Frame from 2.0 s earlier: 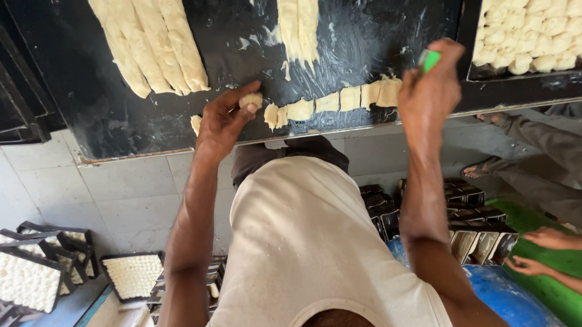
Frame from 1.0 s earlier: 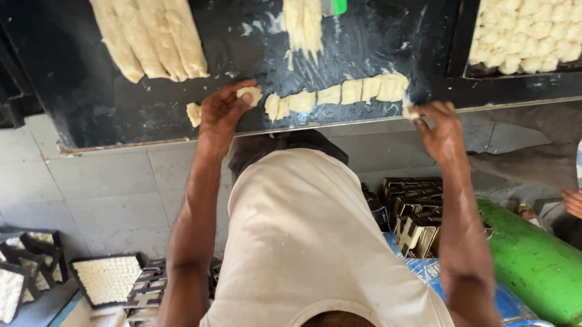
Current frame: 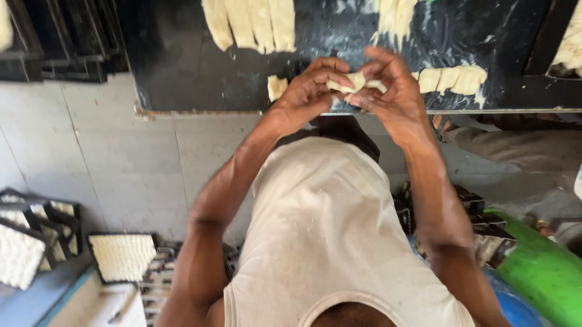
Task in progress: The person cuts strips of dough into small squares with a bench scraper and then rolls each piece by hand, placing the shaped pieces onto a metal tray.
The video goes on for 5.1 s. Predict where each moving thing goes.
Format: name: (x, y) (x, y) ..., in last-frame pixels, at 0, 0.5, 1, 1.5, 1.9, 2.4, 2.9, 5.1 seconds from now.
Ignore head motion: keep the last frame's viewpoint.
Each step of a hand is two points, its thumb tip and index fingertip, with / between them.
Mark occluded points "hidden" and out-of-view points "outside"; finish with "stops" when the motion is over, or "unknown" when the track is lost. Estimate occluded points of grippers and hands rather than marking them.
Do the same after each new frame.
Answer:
small dough piece: (353, 84) (424, 65) hidden hidden hidden hidden hidden hidden
small dough piece: (468, 80) (468, 80) (468, 80) (468, 80) (424, 22) outside (340, 46) hidden
left hand: (337, 102)/(350, 83) (414, 65)/(428, 49) outside (467, 81)/(487, 57) (415, 23)/(423, 14) outside (335, 62)/(343, 42) (468, 59)/(480, 37)
right hand: (351, 100)/(365, 84) (421, 80)/(429, 67) unknown

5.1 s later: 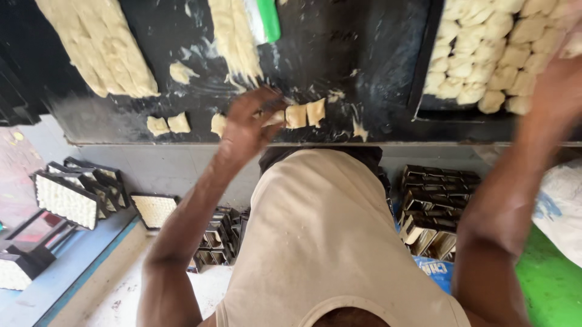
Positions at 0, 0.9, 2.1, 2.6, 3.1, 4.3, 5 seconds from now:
small dough piece: (316, 112) (293, 58) (317, 101) hidden hidden hidden hidden
small dough piece: (296, 115) (296, 115) (296, 115) (296, 115) (273, 107) (214, 124) (250, 119)
left hand: (283, 125)/(283, 107) (253, 84)/(253, 66) (288, 108)/(302, 99) (285, 58)/(297, 47) (254, 130)/(262, 117) (144, 148)/(146, 131) (212, 155)/(216, 137)
right hand: (536, 19)/(541, 10) (285, 132)/(276, 123) (294, 139)/(290, 126) unknown

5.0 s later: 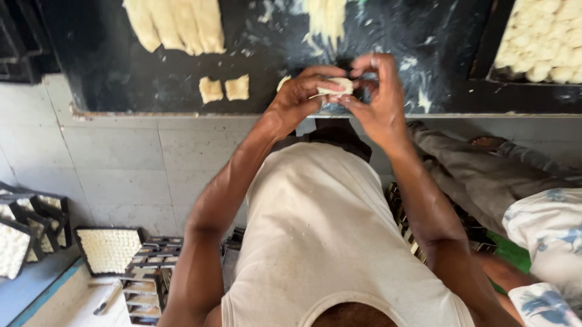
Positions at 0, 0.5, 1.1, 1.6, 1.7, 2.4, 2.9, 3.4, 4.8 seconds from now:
small dough piece: (335, 87) (386, 9) outside hidden hidden hidden hidden hidden hidden
small dough piece: (284, 84) (284, 84) (284, 84) (293, 84) (295, 84) (308, 85) (261, 48) (253, 52) (329, 63)
left hand: (329, 102)/(341, 82) (370, 31)/(361, 13) (484, 10)/(488, 9) outside outside (282, 90)/(298, 74) (254, 65)/(241, 24) (243, 63)/(237, 41) (323, 63)/(323, 45)
right hand: (341, 97)/(356, 71) outside (495, 42)/(513, 17) unknown

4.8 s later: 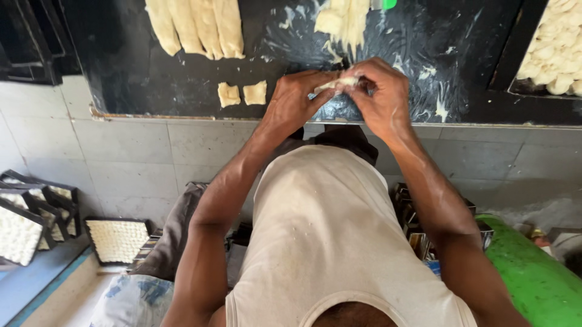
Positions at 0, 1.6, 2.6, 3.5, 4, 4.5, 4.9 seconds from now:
small dough square: (255, 93) (248, 86) (323, 110) (404, 91) hidden hidden hidden
small dough square: (228, 94) (228, 94) (228, 94) (228, 94) (228, 94) (228, 86) (172, 101)
left hand: (335, 91)/(336, 75) (269, 89)/(281, 74) (315, 110)/(324, 91) (409, 91)/(418, 81) (459, 45)/(486, 32) (250, 84)/(230, 59) (178, 107)/(164, 91)
right hand: (341, 94)/(342, 82) (549, 10)/outside (343, 120)/(345, 101) (415, 114)/(430, 93) unknown

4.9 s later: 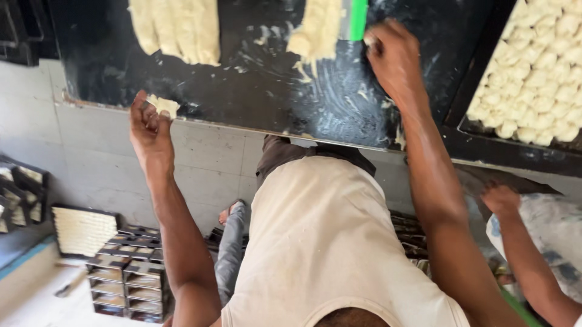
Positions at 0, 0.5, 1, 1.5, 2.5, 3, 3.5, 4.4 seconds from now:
small dough square: (164, 106) (259, 114) (299, 123) (366, 129) hidden hidden hidden hidden
long dough strip: hidden hidden hidden hidden (183, 10) (183, 10) (204, 51) (239, 120)
left hand: (168, 114)/(156, 96) (254, 126)/(255, 94) (289, 132)/(299, 120) (366, 126)/(377, 118) (269, 86)/(273, 81) (104, 86)/(106, 74) (107, 78)/(78, 45) (264, 143)/(261, 105)
right hand: (368, 43)/(367, 33) (262, 120)/(263, 103) (299, 137)/(307, 122) (369, 146)/(377, 131) outside unknown

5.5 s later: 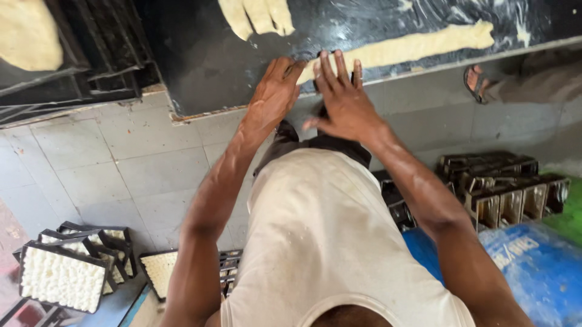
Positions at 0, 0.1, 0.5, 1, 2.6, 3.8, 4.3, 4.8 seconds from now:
green-handled bench scraper: outside outside outside outside (303, 13) outside outside outside
long dough strip: (391, 52) (381, 55) (307, 71) (246, 80) hidden hidden hidden hidden
small dough piece: hidden hidden hidden hidden (159, 105) (251, 65) (277, 39) (324, 35)
left hand: (290, 90)/(298, 62) (281, 92)/(289, 64) (220, 121)/(206, 87) (185, 124)/(158, 91) (164, 106)/(161, 93) (251, 73)/(250, 54) (283, 44)/(284, 28) (324, 48)/(326, 15)
right hand: (308, 124)/(324, 61) (296, 127)/(310, 63) (237, 98)/(215, 74) outside (304, 31)/(304, 6) outside (404, 44)/(401, 30) (330, 35)/(334, 21)

